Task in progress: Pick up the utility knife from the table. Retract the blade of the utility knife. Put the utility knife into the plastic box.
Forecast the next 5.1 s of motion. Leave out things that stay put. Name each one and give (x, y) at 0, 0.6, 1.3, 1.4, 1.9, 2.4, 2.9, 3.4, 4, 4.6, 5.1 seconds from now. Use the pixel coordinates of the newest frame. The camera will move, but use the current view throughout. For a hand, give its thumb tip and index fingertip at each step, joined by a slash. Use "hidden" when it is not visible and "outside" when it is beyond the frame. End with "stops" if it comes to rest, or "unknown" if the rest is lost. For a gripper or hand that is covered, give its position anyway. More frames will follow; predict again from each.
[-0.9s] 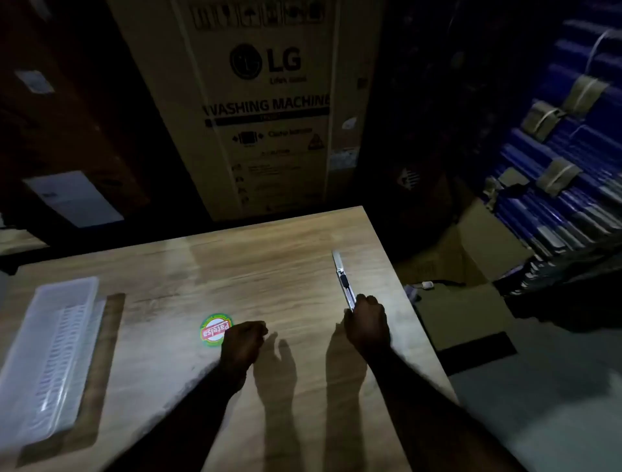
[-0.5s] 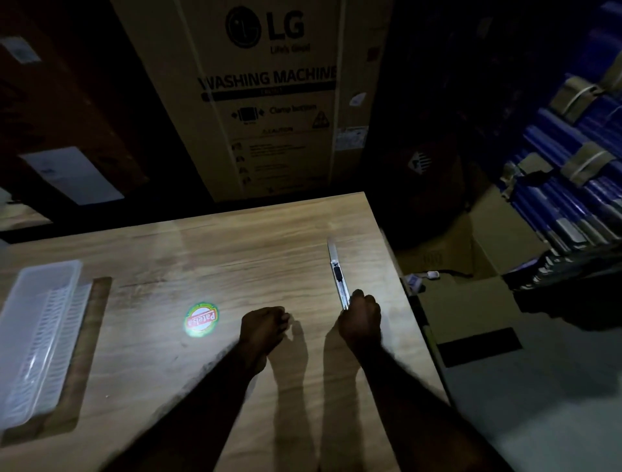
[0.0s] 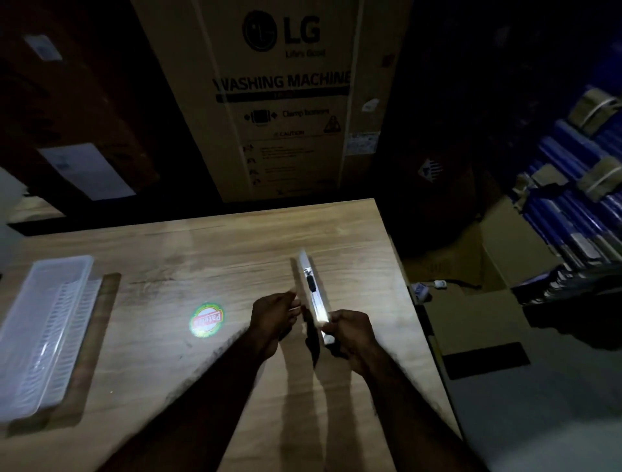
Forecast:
silver utility knife: (315, 295) (278, 287) (226, 273) (220, 275) (207, 276) (212, 275) (209, 266) (135, 307) (33, 355) (26, 355) (39, 344)
left hand: (297, 289)/(300, 296) (279, 288)/(282, 274) (228, 264)/(230, 251) (222, 269)/(223, 252) (210, 273)/(210, 254) (214, 270)/(215, 250) (211, 263)/(211, 243) (110, 296)/(121, 290) (4, 399)/outside outside outside
right hand: (316, 327)/(322, 327) (283, 319)/(283, 315) (228, 290)/(228, 302) (222, 290)/(221, 305) (212, 300)/(211, 306) (216, 293)/(216, 305) (217, 286)/(213, 291) (147, 325)/(143, 328) (46, 380)/(40, 380) (30, 382)/(26, 378) (49, 369)/(38, 367)

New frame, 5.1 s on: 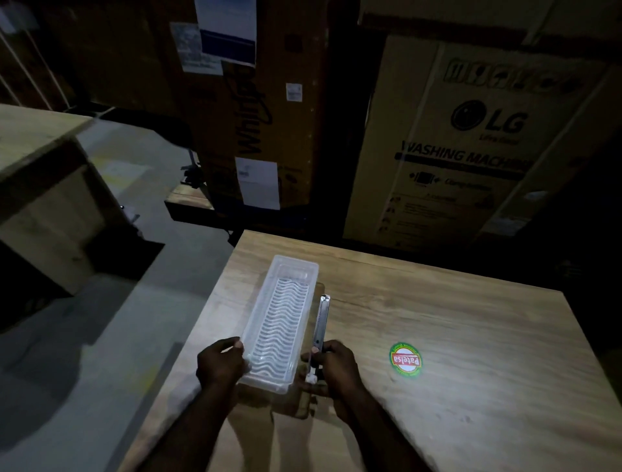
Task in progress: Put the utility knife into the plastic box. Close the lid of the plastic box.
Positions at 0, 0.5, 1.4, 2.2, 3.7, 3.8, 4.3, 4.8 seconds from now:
silver utility knife: (319, 337) (315, 324) (286, 309) (284, 310) (285, 333) stops
translucent plastic box lid: (280, 319) (274, 306) (254, 274) (248, 276) (277, 318) stops
left hand: (242, 349)/(245, 345) (237, 329)/(239, 328) (237, 338)/(250, 319) (235, 334)/(248, 320) (237, 353)/(237, 343) (236, 353)/(235, 344) (236, 354)/(238, 341) (240, 353)/(240, 334)
right hand: (314, 360)/(310, 356) (308, 349)/(306, 343) (289, 322)/(287, 305) (282, 332)/(282, 326) (292, 335)/(301, 312) (294, 338)/(301, 312) stops

